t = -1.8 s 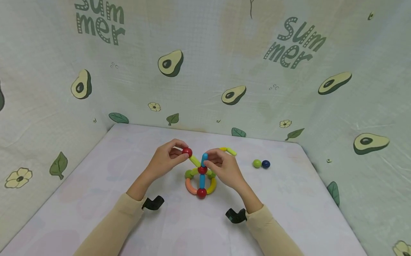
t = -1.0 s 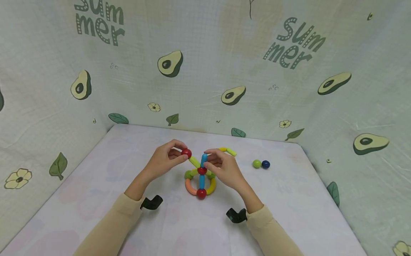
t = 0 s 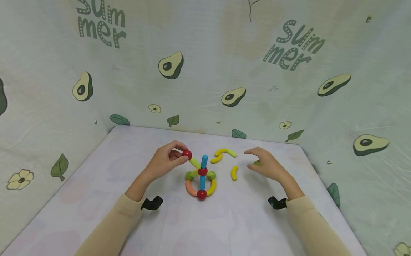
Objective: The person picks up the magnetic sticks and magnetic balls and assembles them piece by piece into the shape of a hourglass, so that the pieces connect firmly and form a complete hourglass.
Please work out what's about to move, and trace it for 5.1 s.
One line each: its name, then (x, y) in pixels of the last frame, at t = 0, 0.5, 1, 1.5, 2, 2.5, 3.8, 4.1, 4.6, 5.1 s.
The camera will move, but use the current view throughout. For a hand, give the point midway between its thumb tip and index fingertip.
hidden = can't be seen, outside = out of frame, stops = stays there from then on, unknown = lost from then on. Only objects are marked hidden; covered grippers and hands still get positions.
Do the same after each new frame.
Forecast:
green magnetic ball: (257, 164) (257, 165) (253, 167) (245, 163) (223, 152) (209, 152) (206, 152) stops
right hand: (248, 161) (255, 166) (254, 169) (245, 165) (223, 154) (208, 154) (210, 155) (221, 160) (231, 172) (233, 180)

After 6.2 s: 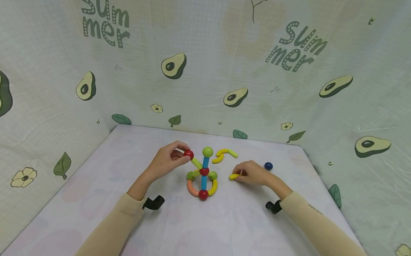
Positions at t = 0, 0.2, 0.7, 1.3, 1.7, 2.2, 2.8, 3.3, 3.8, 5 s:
green magnetic ball: (208, 152) (208, 152) (208, 152) (208, 152) (208, 152) (208, 152) (216, 153) (218, 155) (217, 156) (217, 152)
curved yellow magnetic stick: (236, 176) (235, 172) (229, 160) (220, 140) (212, 135) (209, 135) (208, 137) (206, 143) (204, 148) (205, 147)
right hand: (236, 179) (235, 176) (230, 163) (220, 142) (211, 135) (209, 136) (208, 140) (206, 144) (203, 149) (212, 152)

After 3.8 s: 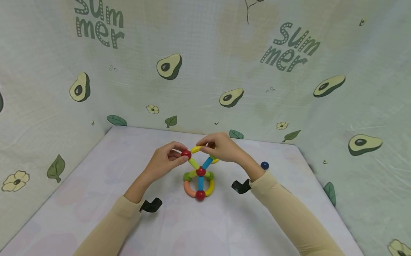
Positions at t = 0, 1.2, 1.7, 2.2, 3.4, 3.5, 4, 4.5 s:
green magnetic ball: (213, 156) (213, 152) (212, 150) (211, 149) (203, 149) stops
curved yellow magnetic stick: (200, 149) (200, 148) (200, 147) (199, 146) (193, 150) stops
right hand: (199, 149) (209, 153) (211, 150) (212, 150) (206, 153) (206, 153) (207, 154) (221, 153)

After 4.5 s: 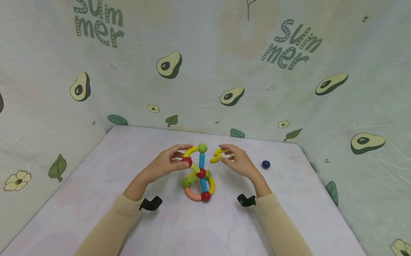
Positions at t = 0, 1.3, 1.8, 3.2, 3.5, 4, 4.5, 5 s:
short lime-green magnetic stick: hidden (230, 156) (231, 161) (213, 155) (211, 156) (207, 159) (205, 161) (202, 164)
right hand: (221, 153) (232, 157) (232, 162) (213, 155) (211, 157) (207, 160) (205, 162) (203, 165)

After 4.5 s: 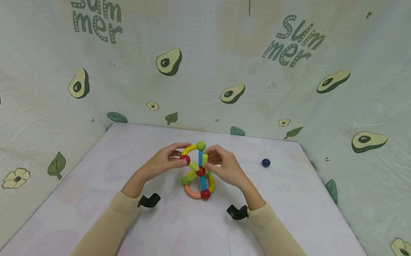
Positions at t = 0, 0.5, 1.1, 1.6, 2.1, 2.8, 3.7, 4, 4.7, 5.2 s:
dark blue magnetic ball: (266, 163) (266, 163) (266, 163) (266, 163) (266, 163) (266, 163) (266, 163) (266, 163) (265, 163) (253, 155)
right hand: (205, 161) (202, 164) (202, 163) (202, 162) (210, 160) (259, 160) (267, 165) (267, 165) (266, 164) (254, 157)

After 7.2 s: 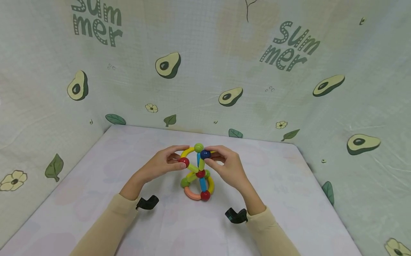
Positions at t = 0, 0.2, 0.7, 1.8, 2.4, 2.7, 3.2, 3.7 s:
right hand: (205, 156) (205, 156) (203, 156) (204, 156) (218, 152) (218, 155) (217, 159) (214, 162)

